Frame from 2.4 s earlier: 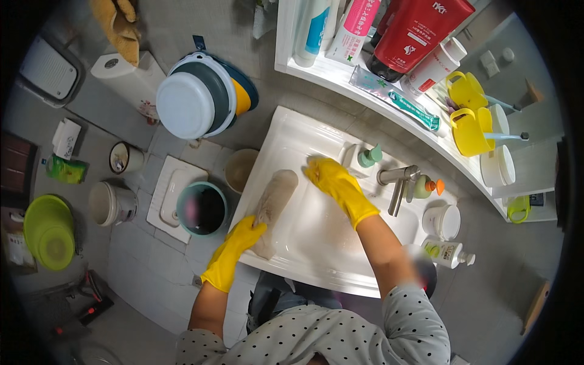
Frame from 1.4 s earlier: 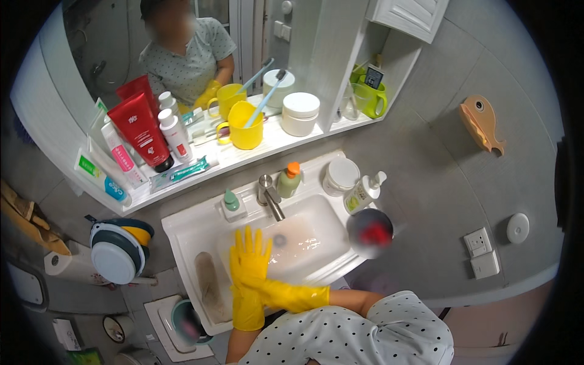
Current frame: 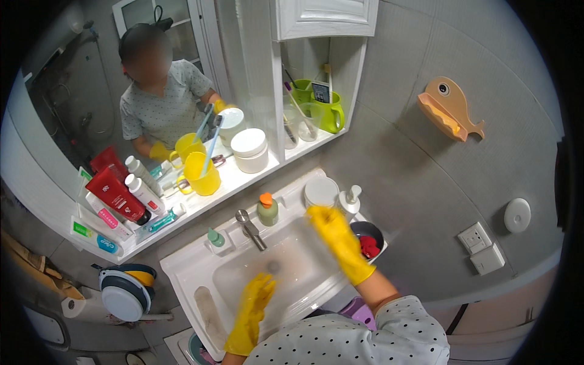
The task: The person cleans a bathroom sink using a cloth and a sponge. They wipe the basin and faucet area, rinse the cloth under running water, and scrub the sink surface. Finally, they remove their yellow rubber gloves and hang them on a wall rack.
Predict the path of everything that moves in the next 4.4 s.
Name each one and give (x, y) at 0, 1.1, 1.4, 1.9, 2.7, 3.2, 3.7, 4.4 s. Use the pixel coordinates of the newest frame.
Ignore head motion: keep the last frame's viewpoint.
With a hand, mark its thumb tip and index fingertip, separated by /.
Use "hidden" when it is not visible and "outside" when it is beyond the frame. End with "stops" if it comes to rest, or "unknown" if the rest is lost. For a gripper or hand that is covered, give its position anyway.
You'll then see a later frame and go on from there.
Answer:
left hand: (257, 284)/(262, 276) (227, 317)/(232, 312) (225, 320)/(230, 315) (221, 333)/(226, 327) (223, 347)/(227, 339) (234, 334)/(220, 328) (240, 339)/(229, 334) (235, 339)/(228, 334)
right hand: (311, 212)/(310, 212) (348, 188)/(356, 182) (319, 194)/(325, 189) (269, 188)/(276, 199) (266, 191)/(275, 203) (220, 293)/(216, 300) (215, 316)/(201, 309) (220, 319)/(206, 314)

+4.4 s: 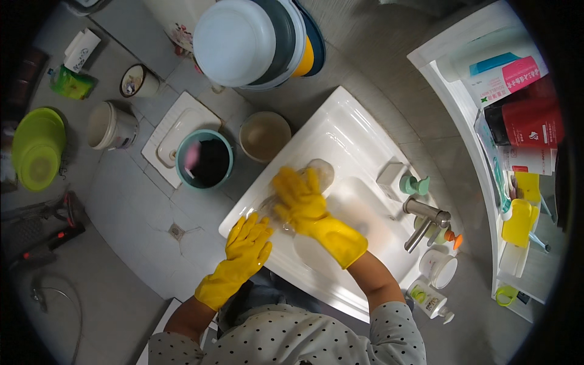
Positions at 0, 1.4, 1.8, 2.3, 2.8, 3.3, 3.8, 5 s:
beige cloth: (280, 198) (281, 201) (288, 200) (288, 201) (273, 206) (290, 197) (300, 192) (288, 201)
left hand: (269, 242)/(269, 229) (275, 231)/(277, 227) (275, 235)/(275, 229) stops
right hand: (284, 203)/(281, 179) (293, 201)/(294, 196) (303, 182)/(301, 175) (308, 177)/(305, 173) (291, 188)/(293, 186) (310, 167)/(305, 168) (338, 162)/(336, 160) (319, 171)/(317, 170)

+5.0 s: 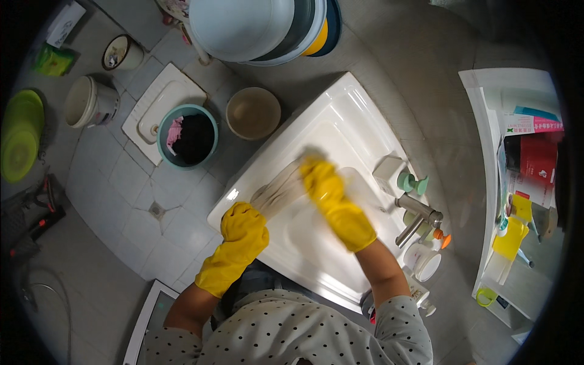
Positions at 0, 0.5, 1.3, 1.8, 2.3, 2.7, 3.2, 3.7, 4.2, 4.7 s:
beige cloth: (279, 189) (269, 194) (292, 176) (296, 184) (278, 194) (267, 199) (269, 194) (291, 174) (287, 183) (305, 173)
left hand: (262, 226)/(258, 224) (261, 226)/(258, 224) (266, 220)/(267, 203) (254, 224)/(248, 208) (262, 220)/(267, 209) (257, 226)/(259, 219) (260, 218)/(257, 217) (261, 214)/(259, 204) (259, 218)/(257, 217) (276, 210)/(272, 206)
right hand: (314, 159)/(311, 157) (286, 176)/(285, 169) (329, 151)/(332, 147) (348, 147)/(348, 143) (301, 176)/(296, 168) (305, 167)/(299, 161) (294, 171)/(289, 163) (321, 143)/(318, 135) (315, 158)/(309, 146) (341, 146)/(340, 142)

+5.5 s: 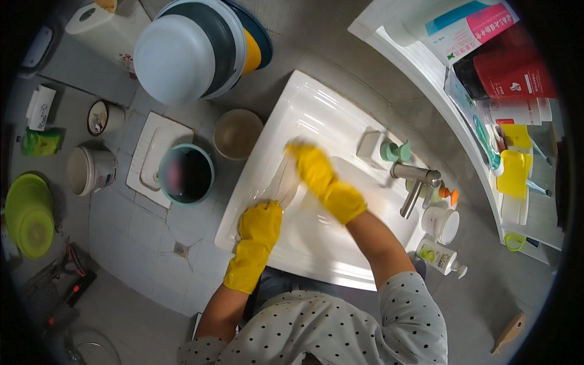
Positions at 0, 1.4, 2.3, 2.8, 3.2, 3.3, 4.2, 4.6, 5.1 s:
beige cloth: (285, 182) (394, 238) (396, 251) (406, 273) (411, 275) (412, 275) (401, 246) (400, 249) (398, 264)
yellow-orange soap bar: hidden hidden (505, 337) (508, 330) (512, 329) (512, 335) (390, 286) (398, 273) (396, 267)
left hand: (280, 209)/(275, 204) (379, 241)/(389, 224) (405, 240)/(416, 227) (403, 281)/(419, 252) (405, 282)/(425, 249) (406, 282)/(426, 248) (395, 258)/(411, 224) (394, 257)/(409, 213) (388, 293)/(402, 233)
right hand: (298, 159)/(289, 152) (412, 235)/(395, 227) (422, 304)/(426, 290) (508, 332)/(507, 328) (516, 326)/(514, 325) (514, 334)/(516, 329) (393, 279)/(383, 293) (392, 282)/(398, 269) (387, 279)/(396, 268)

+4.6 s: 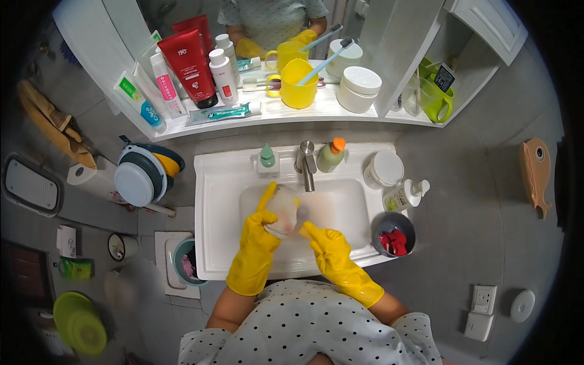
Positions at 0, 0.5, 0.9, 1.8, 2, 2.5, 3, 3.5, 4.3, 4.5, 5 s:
beige cloth: (284, 211) (290, 221) (282, 238) (284, 237) (281, 231) (279, 227) (277, 228) (292, 207) (280, 216) stops
yellow-orange soap bar: (308, 230) (288, 225) (288, 216) hidden hidden hidden hidden hidden (299, 197) (299, 199) (289, 197)
left hand: (272, 217)/(275, 185) (287, 245)/(284, 200) (278, 240)/(277, 197) (284, 247)/(279, 203) (270, 232)/(273, 215) (258, 201)/(267, 214) (263, 189)/(277, 198) (261, 227)/(250, 215) (262, 210)/(275, 199) (261, 209)/(272, 196) (286, 226)/(279, 210)
right hand: (309, 239)/(305, 227) (292, 238)/(280, 224) (293, 231)/(282, 219) (293, 226)/(286, 212) (306, 220)/(304, 203) (294, 220)/(287, 204) (280, 229)/(272, 225) (294, 208)/(287, 201) (308, 194)/(298, 188) (304, 204)/(296, 198) (263, 219)/(259, 207)

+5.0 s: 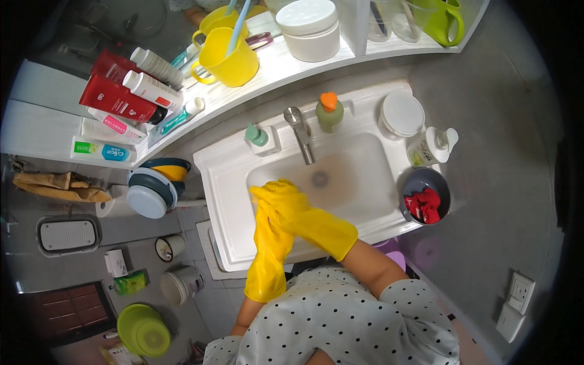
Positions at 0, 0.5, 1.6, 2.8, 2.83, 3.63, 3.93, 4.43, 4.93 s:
beige cloth: (278, 202) (279, 206) (269, 213) (266, 215) (267, 213) (303, 195) (295, 196) (293, 200) (286, 207)
yellow-orange soap bar: (292, 174) (282, 174) (304, 173) (295, 172) (298, 169) hidden hidden hidden hidden
left hand: (289, 211)/(279, 195) (290, 214)/(282, 196) (251, 209)/(264, 203) (258, 202)/(266, 208) (258, 201)/(267, 206) (280, 188)/(299, 180) (276, 191)/(295, 181) (273, 199)/(295, 188) (280, 215)/(284, 204)
right hand: (263, 207)/(257, 196) (288, 176)/(285, 165) (304, 167)/(295, 167) (294, 178)/(287, 164) (299, 176)/(291, 160) unknown

